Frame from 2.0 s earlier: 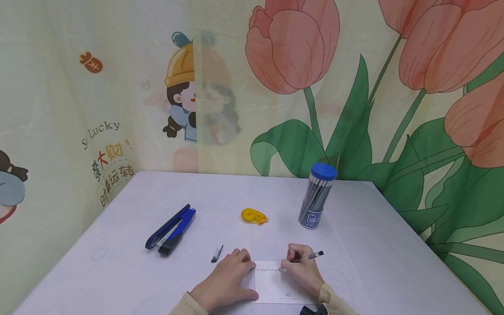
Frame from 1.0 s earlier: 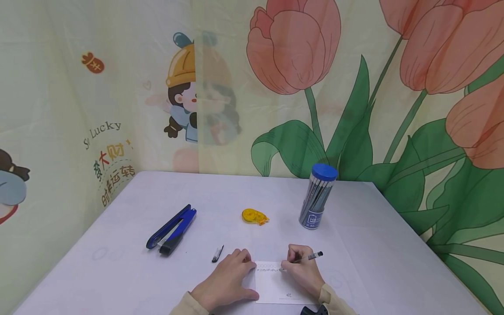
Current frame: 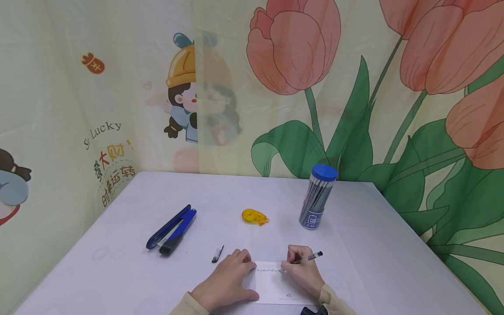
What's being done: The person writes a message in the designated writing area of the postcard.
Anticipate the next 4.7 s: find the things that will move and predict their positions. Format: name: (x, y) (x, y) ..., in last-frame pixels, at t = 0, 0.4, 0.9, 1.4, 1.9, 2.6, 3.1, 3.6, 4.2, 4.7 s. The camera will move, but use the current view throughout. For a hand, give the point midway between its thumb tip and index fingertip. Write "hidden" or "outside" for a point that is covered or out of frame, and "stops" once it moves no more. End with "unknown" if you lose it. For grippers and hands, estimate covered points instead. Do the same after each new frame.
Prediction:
left hand: (257, 285) (257, 284) (257, 285) (257, 285) (257, 285) (257, 285) (257, 285) (257, 283) (254, 272) (248, 264)

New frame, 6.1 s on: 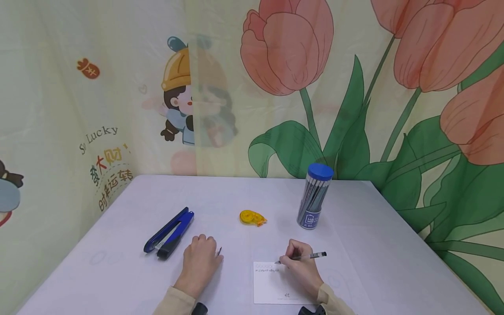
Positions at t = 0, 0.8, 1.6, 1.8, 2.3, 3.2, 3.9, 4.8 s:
black gel pen: (301, 258) (301, 258) (301, 257) (301, 257) (299, 256) (295, 258) (289, 260) (286, 260)
clear and black pen cap: (218, 254) (218, 254) (228, 251) (238, 253) (249, 258) (255, 259) stops
left hand: (215, 254) (212, 258) (226, 255) (237, 256) (246, 260) (253, 261) (257, 264) (257, 263)
right hand: (283, 261) (283, 260) (282, 260) (281, 259) (280, 255) (277, 256) (271, 258) (270, 256)

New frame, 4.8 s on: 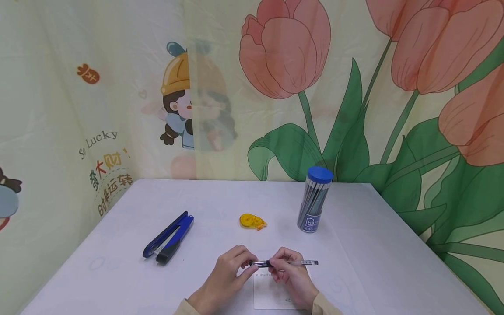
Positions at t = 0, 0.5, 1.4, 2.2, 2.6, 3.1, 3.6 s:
black gel pen: (287, 263) (279, 253) (276, 250) (284, 254) (296, 258) (309, 263) (314, 270)
clear and black pen cap: (257, 264) (255, 258) (257, 265) (274, 273) (291, 279) (311, 286) (319, 295)
right hand: (270, 260) (272, 253) (272, 248) (280, 252) (291, 254) (304, 261) (312, 266)

